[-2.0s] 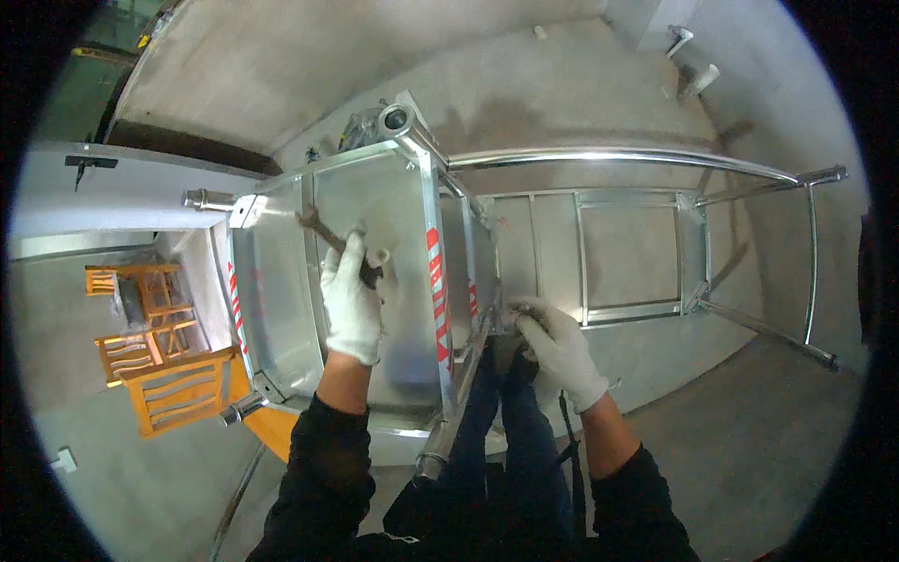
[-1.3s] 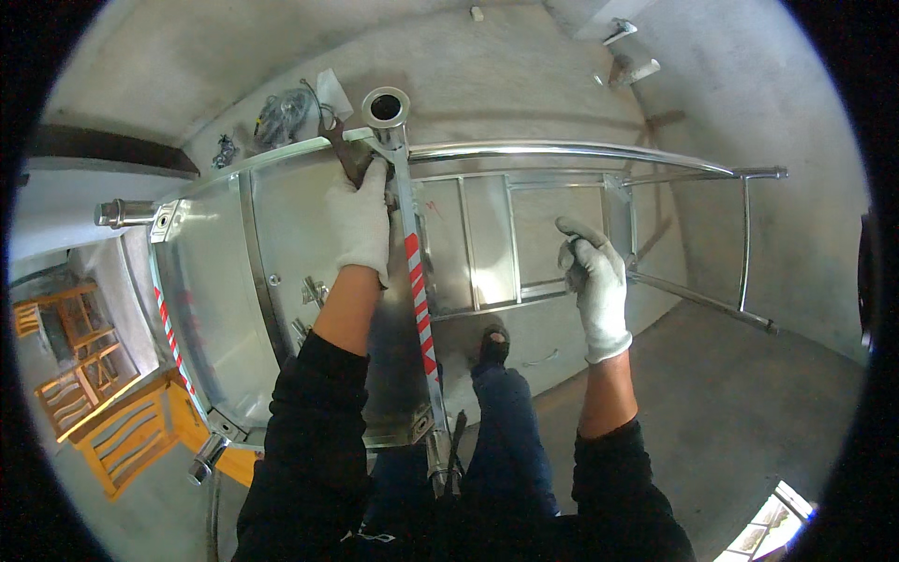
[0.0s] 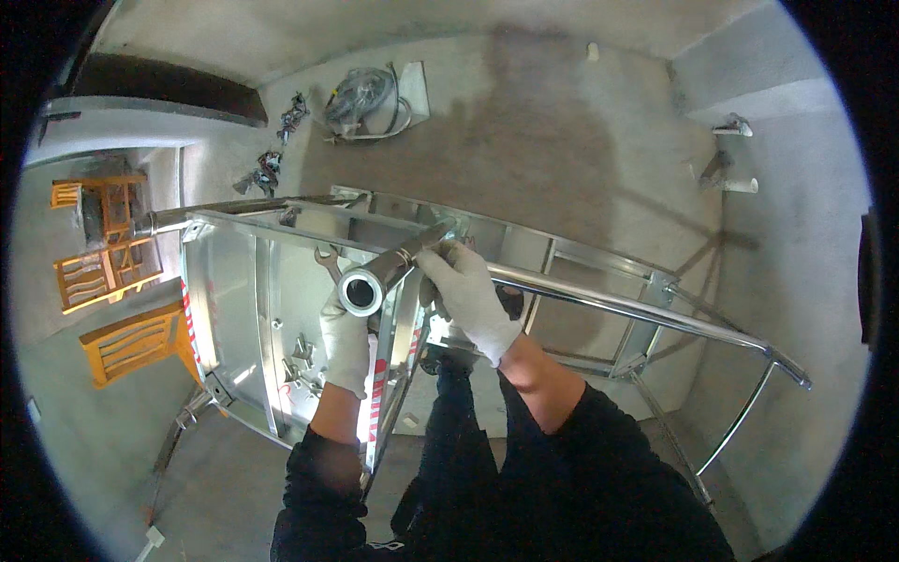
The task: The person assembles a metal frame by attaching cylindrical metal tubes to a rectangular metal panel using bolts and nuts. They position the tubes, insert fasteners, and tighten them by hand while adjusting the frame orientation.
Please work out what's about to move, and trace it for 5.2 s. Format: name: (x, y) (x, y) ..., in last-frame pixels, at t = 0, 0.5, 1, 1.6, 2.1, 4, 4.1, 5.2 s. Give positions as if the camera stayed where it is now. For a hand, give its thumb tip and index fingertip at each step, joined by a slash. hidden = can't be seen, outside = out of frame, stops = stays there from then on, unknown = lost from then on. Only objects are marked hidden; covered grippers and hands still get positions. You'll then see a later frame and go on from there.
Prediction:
open-end wrench: (337, 277) (318, 298) (327, 324) (382, 328) (419, 337) (387, 363) (388, 363) (430, 325)
left hand: (370, 291)/(369, 284) (338, 298)/(344, 276) (337, 308)/(336, 286) (386, 310)/(361, 290) (414, 313)/(370, 292) (382, 312)/(367, 297) (383, 311)/(368, 296) (404, 307)/(377, 272)
right hand: (423, 253)/(418, 264) (423, 253)/(421, 263) (440, 244)/(442, 255) (433, 246)/(436, 259) (422, 253)/(429, 264) (415, 278)/(415, 276) (415, 276)/(415, 276) (424, 246)/(434, 278)

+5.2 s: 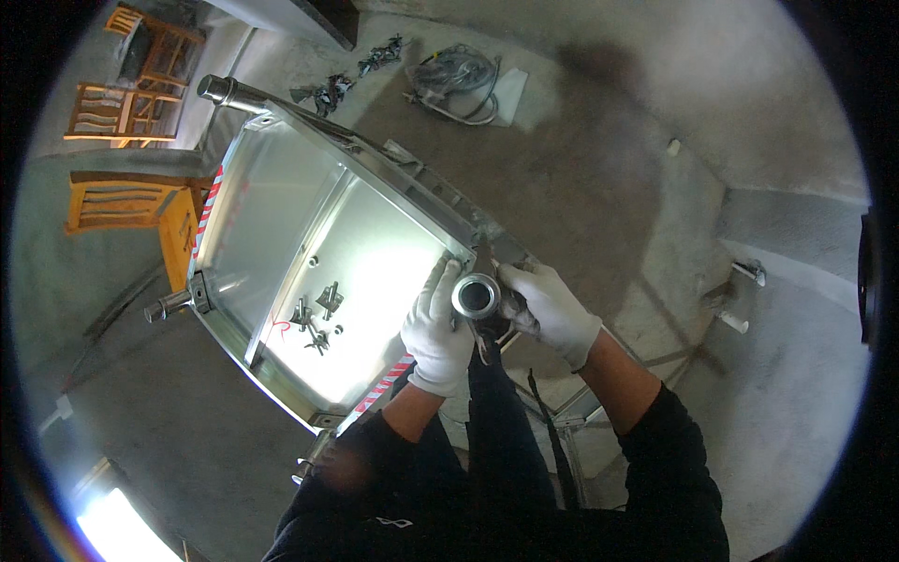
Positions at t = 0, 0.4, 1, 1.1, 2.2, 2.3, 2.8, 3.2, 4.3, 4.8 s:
open-end wrench: (473, 332) (474, 334) (432, 351) (427, 351) (397, 352) (394, 353) (402, 355) (394, 354) (401, 356) (402, 354)
small hex key: (496, 263) (495, 263) (483, 271) (480, 270) hidden hidden (491, 260) (488, 276) (479, 277) (476, 274)
left hand: (452, 303)/(451, 264) (454, 304)/(450, 264) (444, 300)/(435, 282) (440, 301)/(433, 284) (424, 299)/(415, 284) (424, 303)/(411, 290) (428, 303)/(421, 281) (421, 307)/(412, 281) (431, 306)/(422, 287) (431, 307)/(422, 287)
right hand: (501, 262)/(495, 292) (500, 264)/(494, 288) (484, 285)/(486, 274) (482, 285)/(484, 272) (485, 273)/(483, 262) (486, 274)/(483, 263) (496, 276)/(487, 274) (492, 287)/(477, 298) (486, 280)/(475, 297) (482, 279)/(471, 290)

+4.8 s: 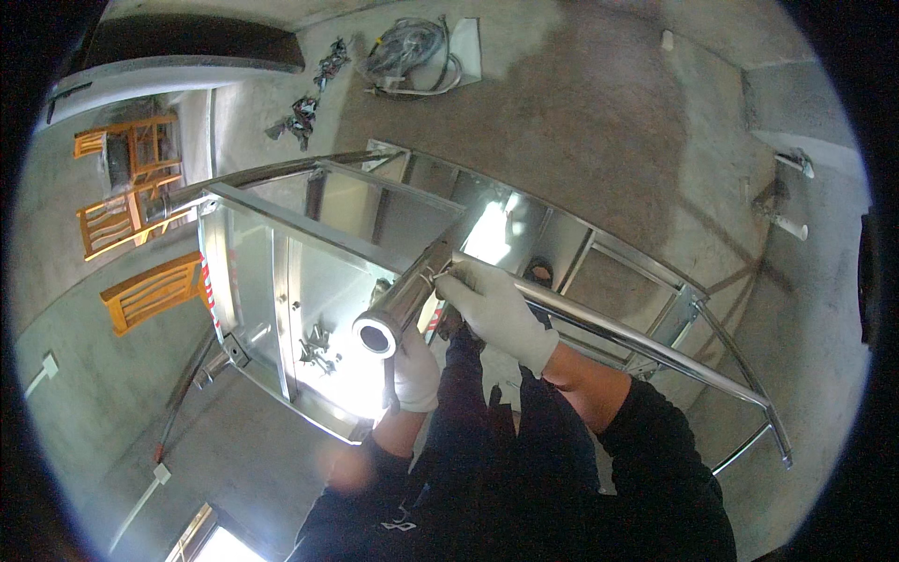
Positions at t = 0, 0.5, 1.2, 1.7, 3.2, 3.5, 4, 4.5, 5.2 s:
open-end wrench: (389, 372) (386, 373) (376, 377) (378, 377) (395, 382) (395, 382) (398, 380) (406, 375) (431, 369)
small hex key: (437, 275) (431, 276) (428, 279) hidden (433, 251) (459, 239) (444, 275) (446, 275) (450, 268)
left hand: (406, 319)/(396, 299) (402, 317)/(387, 298) (397, 321)/(383, 308) (396, 322)/(382, 307) (399, 321)/(387, 306) (401, 322)/(389, 308) (407, 320)/(399, 303) (417, 323)/(415, 309) (426, 315)/(408, 295)
right hand: (440, 281)/(441, 292) (437, 280)/(440, 288) (428, 286)/(434, 298) (452, 287)/(437, 269) (456, 275)/(439, 257) (466, 259)/(460, 248) (449, 280)/(446, 294) (449, 279)/(446, 299) (449, 274)/(461, 294)

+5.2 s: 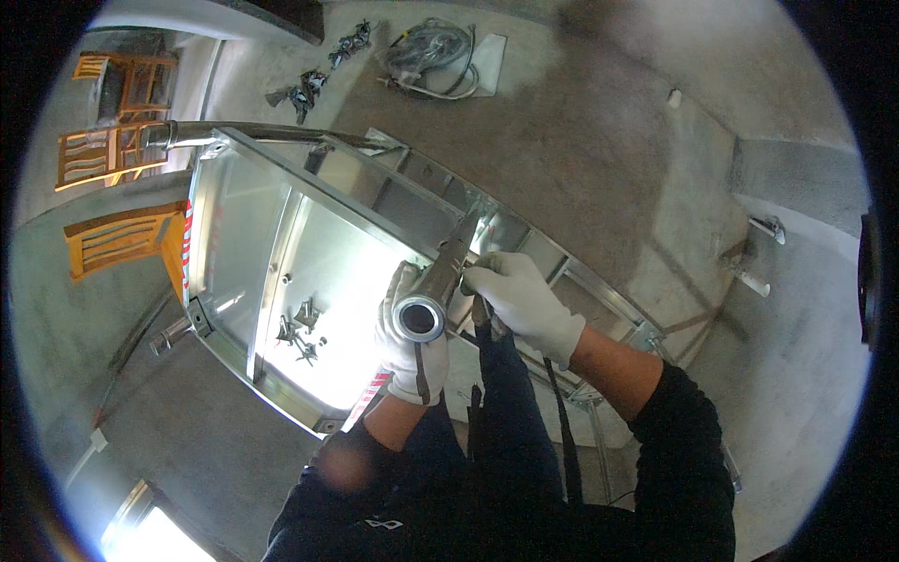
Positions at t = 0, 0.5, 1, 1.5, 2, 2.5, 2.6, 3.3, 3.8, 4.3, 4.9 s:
open-end wrench: (420, 365) (409, 366) (394, 367) (400, 368) (399, 367) (398, 367) (399, 366) (394, 369) (392, 368) stops
small hex key: (468, 266) (457, 267) (452, 271) (455, 224) (458, 274) (457, 269) (457, 268) (448, 228) (457, 249) (465, 270) (453, 272)
left hand: (422, 310)/(407, 287) (412, 307)/(401, 292) (411, 316)/(407, 311) (418, 310)/(408, 293) (417, 312)/(407, 292) (418, 311)/(413, 301) (416, 311)/(412, 303) (409, 312)/(395, 295) (409, 310)/(395, 291) (409, 312)/(398, 297) (404, 313)/(393, 301)
right hand: (468, 272)/(472, 293) (464, 280)/(466, 280) (463, 286)/(460, 270) (464, 269)/(452, 256) (468, 279)/(461, 286) (466, 275)/(462, 296) (463, 274)/(462, 296) (464, 271)/(464, 266) (473, 248)/(467, 239) (476, 277)/(467, 269) (464, 273)/(458, 288)

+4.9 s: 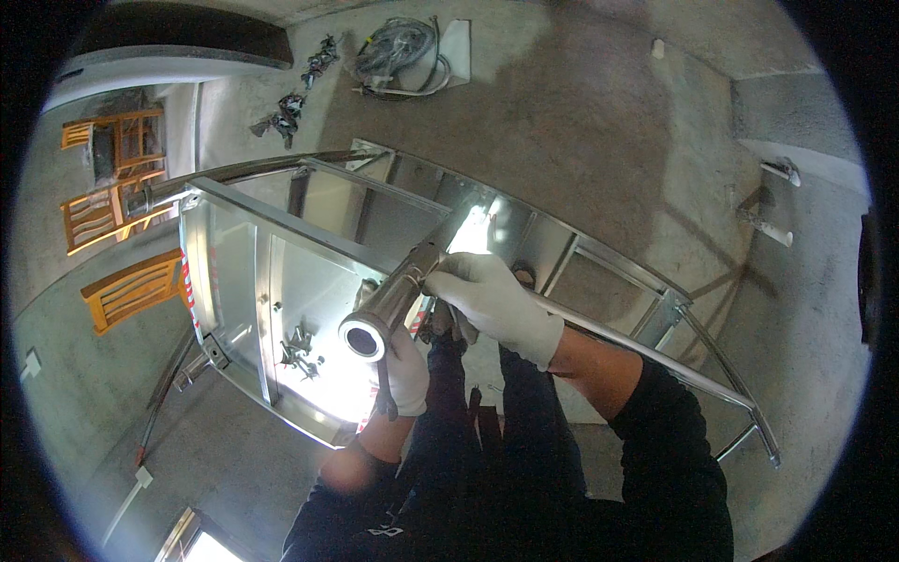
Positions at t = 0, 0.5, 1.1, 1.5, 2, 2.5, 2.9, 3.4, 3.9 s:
small hex key: (423, 278) (423, 279) (431, 240) (420, 273) (439, 251) (441, 250) (437, 244) (421, 277) (450, 267)
right hand: (432, 278)/(433, 293) (427, 278)/(430, 296) (439, 281)/(425, 268) (433, 281)/(426, 265) (423, 267)/(416, 242) (425, 265)/(419, 265) (424, 269)/(425, 256) (435, 303)/(425, 293) (464, 266)/(453, 242)

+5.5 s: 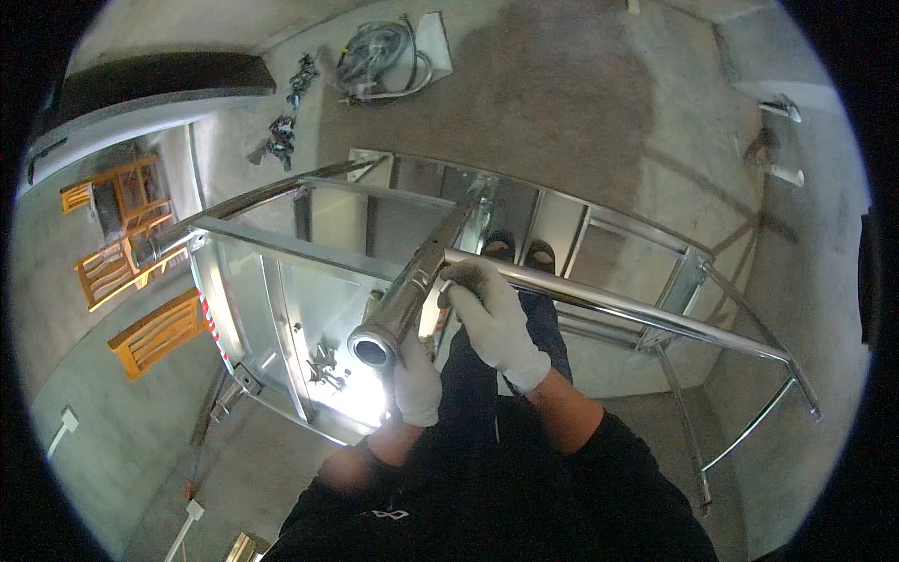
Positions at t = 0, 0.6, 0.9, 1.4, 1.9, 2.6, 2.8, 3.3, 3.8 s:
open-end wrench: (389, 386) (413, 399) (403, 388) (394, 382) (394, 383) (395, 384) (396, 386) stops
left hand: (408, 328)/(391, 309) (424, 351)/(413, 326) (413, 332)/(395, 311) (415, 333)/(399, 310) (413, 329)/(400, 308) (414, 329)/(397, 307) (412, 326)/(394, 306) (409, 334)/(393, 312) (417, 338)/(402, 317)
right hand: (454, 292)/(445, 272) (487, 273)/(458, 277) (464, 276)/(454, 272) (454, 271)/(437, 281) (444, 274)/(430, 290) (440, 280)/(435, 282) (438, 286)/(441, 282) (441, 290)/(438, 277) (448, 272)/(433, 263)

